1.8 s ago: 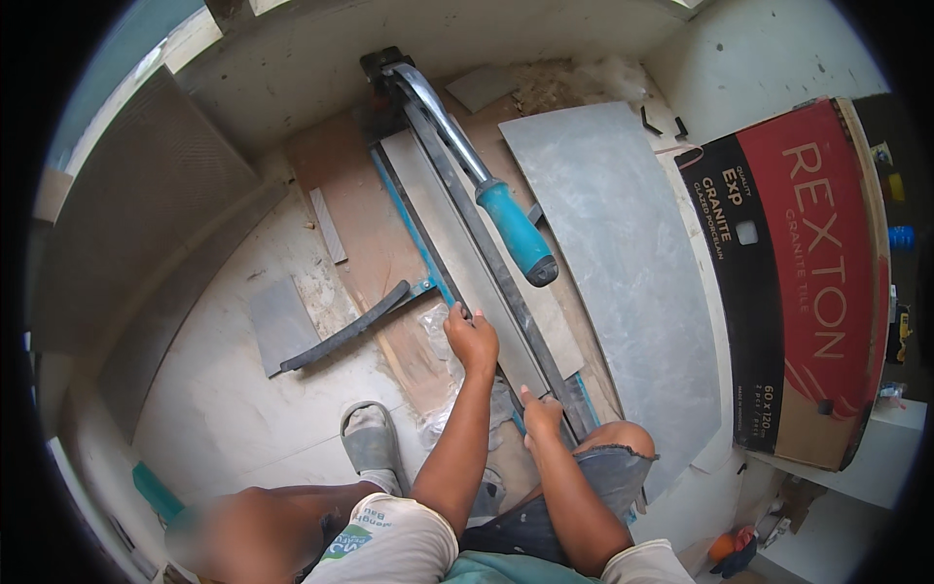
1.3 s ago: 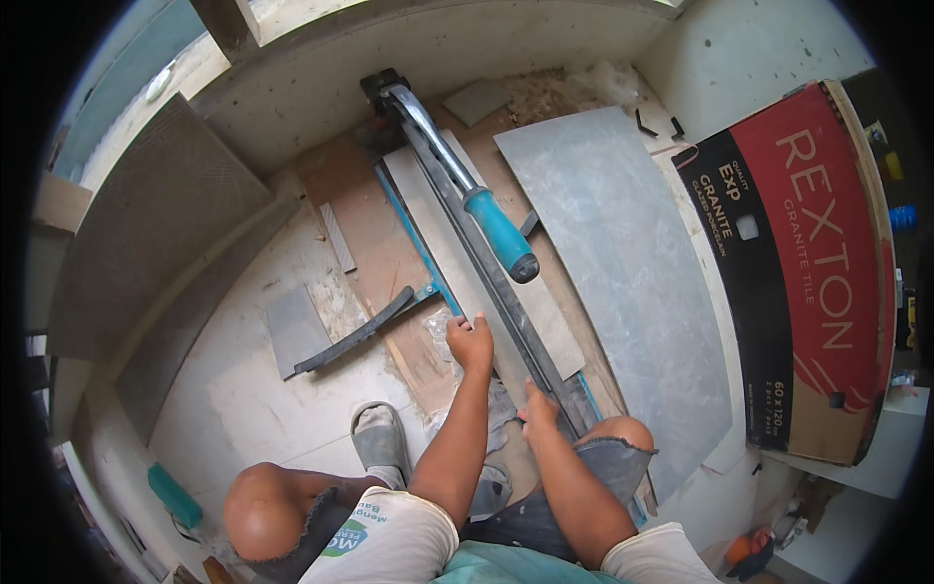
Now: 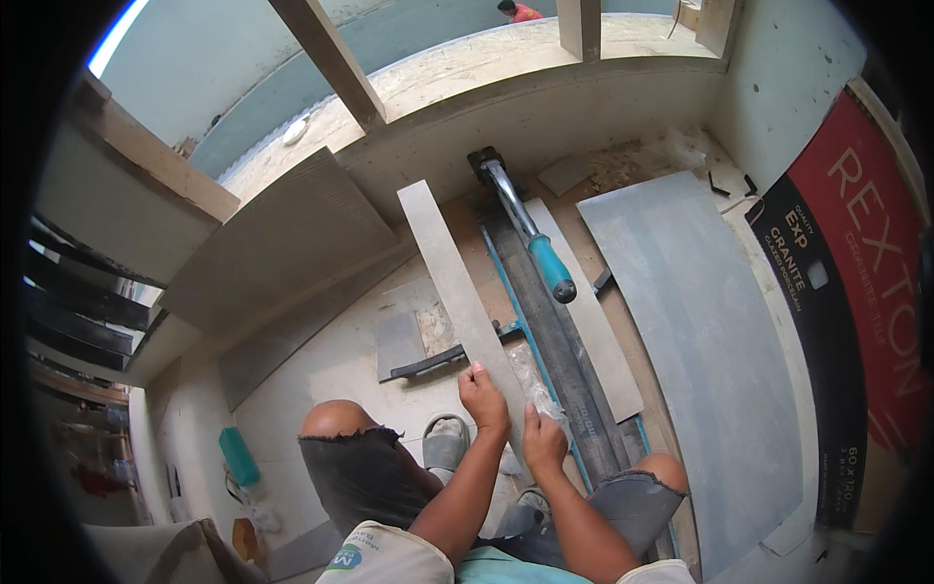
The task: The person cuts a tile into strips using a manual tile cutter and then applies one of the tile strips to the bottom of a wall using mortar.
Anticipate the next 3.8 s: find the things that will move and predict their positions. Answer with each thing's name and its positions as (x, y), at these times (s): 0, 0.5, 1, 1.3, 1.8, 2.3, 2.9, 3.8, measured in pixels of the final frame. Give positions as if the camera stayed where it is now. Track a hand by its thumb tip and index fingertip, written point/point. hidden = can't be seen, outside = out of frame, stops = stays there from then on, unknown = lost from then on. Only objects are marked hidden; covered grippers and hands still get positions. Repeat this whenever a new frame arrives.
long beige tile strip: (463, 304) (577, 245) (734, 301) (761, 371) outside outside outside hidden
left hand: (476, 363)/(484, 369) (529, 359)/(479, 295) (555, 257)/(548, 257) (567, 302)/(556, 306) (535, 372)/(519, 355) (550, 377)/(539, 345) outside unknown
right hand: (528, 406)/(529, 425) (572, 387)/(554, 412) (697, 391)/(657, 404) (732, 473)/(684, 465) outside unknown

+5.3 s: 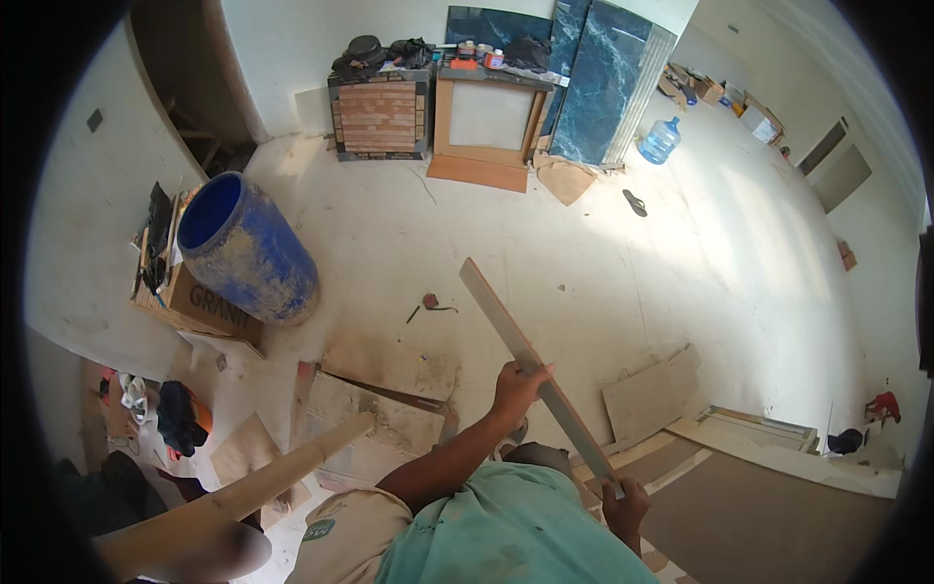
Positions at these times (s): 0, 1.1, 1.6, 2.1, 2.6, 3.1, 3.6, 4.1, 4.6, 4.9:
long beige tile strip: (537, 372) (324, 143) (272, 114) (259, 81) (219, 75) (193, 89) (162, 102) (133, 113) (117, 165) (113, 179)
left hand: (549, 368)/(537, 366) (344, 136)/(320, 145) (288, 108)/(269, 118) (266, 82)/(251, 87) (227, 82)/(215, 87) (205, 97)/(192, 108) (176, 116)/(176, 126) (165, 108)/(164, 113) (169, 98)/(170, 102) (166, 92)/(168, 94)
right hand: (604, 483)/(618, 484) (530, 206)/(537, 215) (353, 60)/(354, 65) (272, 60)/(269, 59) (220, 65)/(218, 65) (192, 78)/(191, 79) (162, 98)/(162, 100) (131, 105)/(130, 108) (108, 160)/(107, 165) (106, 179)/(106, 182)

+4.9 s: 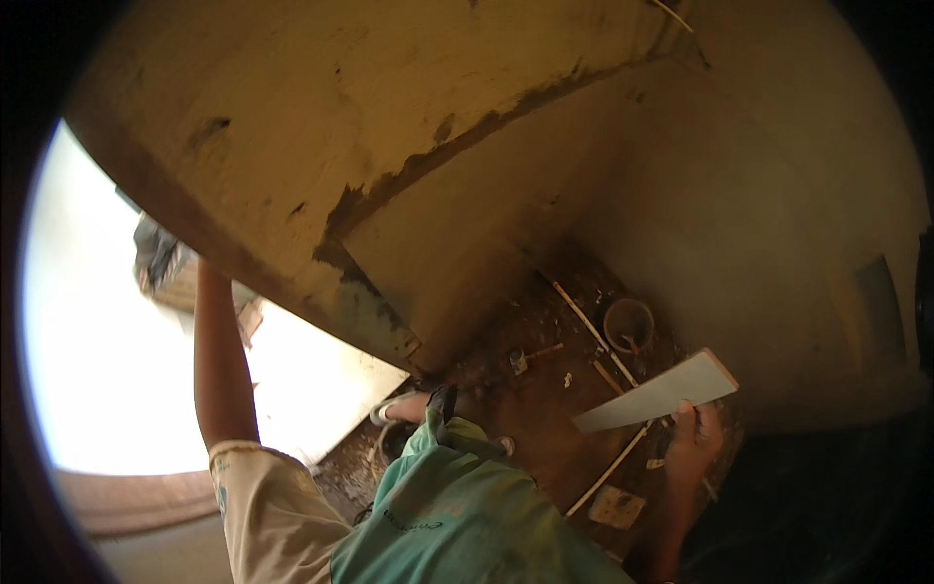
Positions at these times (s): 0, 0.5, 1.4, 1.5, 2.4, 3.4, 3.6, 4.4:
long beige tile strip: (645, 401) (573, 316) (380, 289) (380, 265) (383, 292) (376, 284) (375, 286) (362, 287)
left hand: (219, 176)/(232, 162) (229, 181)/(239, 169) (424, 348)/(431, 343) (407, 343)/(417, 333) (390, 325)/(406, 321) (383, 322)/(391, 316) (384, 322)/(393, 316) (387, 331)/(376, 336)
right hand: (686, 406)/(685, 398) (604, 312)/(602, 301) (383, 202)/(389, 210) (373, 199)/(379, 206) (366, 245)/(365, 248) (354, 223)/(372, 206) (340, 201)/(338, 190) (340, 209)/(336, 203)

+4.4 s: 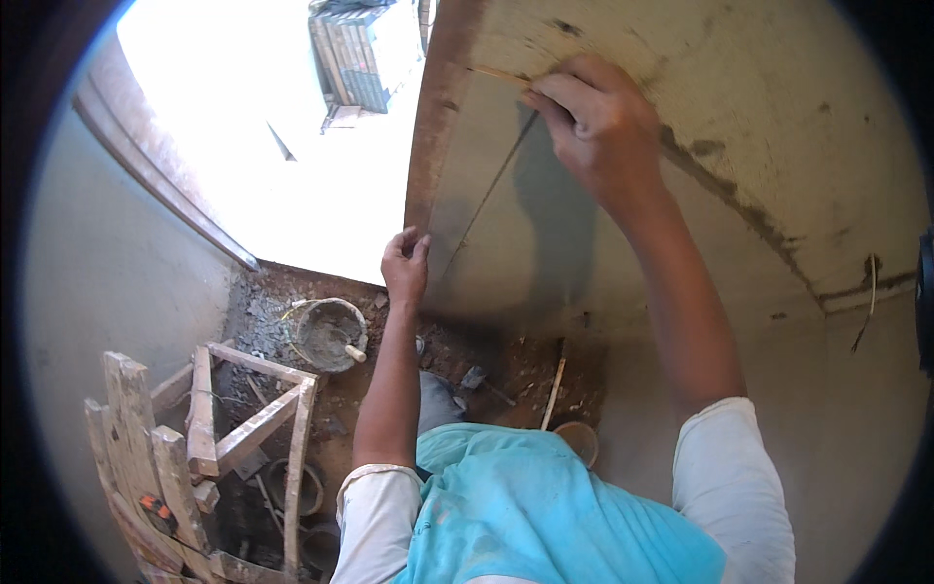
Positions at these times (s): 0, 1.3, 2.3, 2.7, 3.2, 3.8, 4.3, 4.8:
long beige tile strip: (460, 182) (465, 187) (462, 199) (463, 217) (476, 215) (466, 228) (481, 224) (493, 218)
left hand: (428, 238)/(416, 231) (450, 230)/(429, 211) (473, 233)/(442, 211) (449, 262)/(428, 260) (451, 258)/(443, 268) (443, 265)/(438, 273) (439, 272)/(426, 278) (433, 277)/(414, 277)
right hand: (540, 97)/(546, 89) (573, 135)/(591, 118) (555, 100)/(566, 85) (571, 96)/(585, 82) (592, 93)/(605, 77) (599, 87)/(610, 74) (590, 103)/(611, 88) (569, 118)/(580, 104)

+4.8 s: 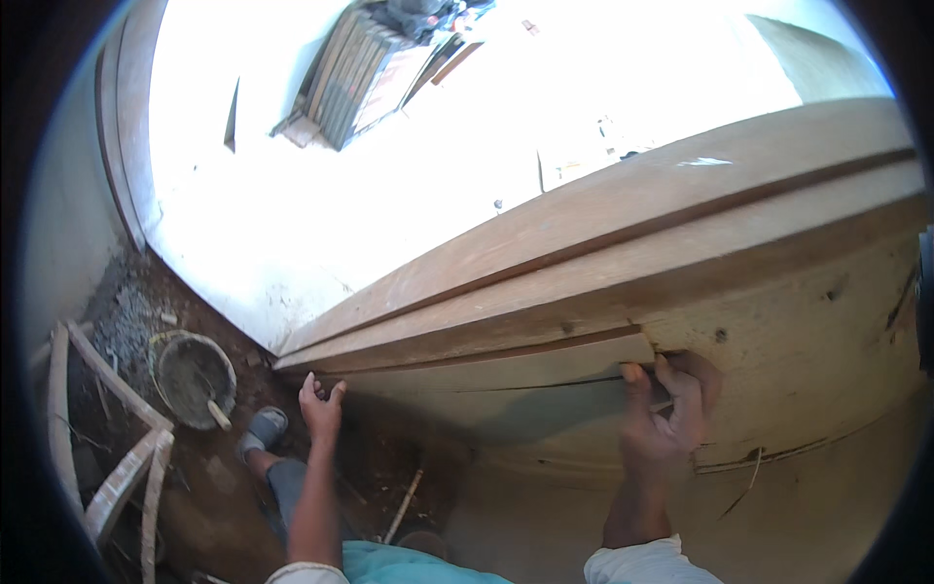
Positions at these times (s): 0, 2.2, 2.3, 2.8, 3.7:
long beige tile strip: (452, 377) (430, 376) (418, 370) (404, 335) (436, 284)
left hand: (331, 382)/(308, 371) (486, 323)/(467, 301) (465, 328)/(441, 305) (392, 355)/(362, 341) (352, 364)/(356, 349)
right hand: (625, 364)/(651, 367) (622, 508)/(648, 491) (532, 560)/(538, 549) outside (503, 436)/(548, 429)

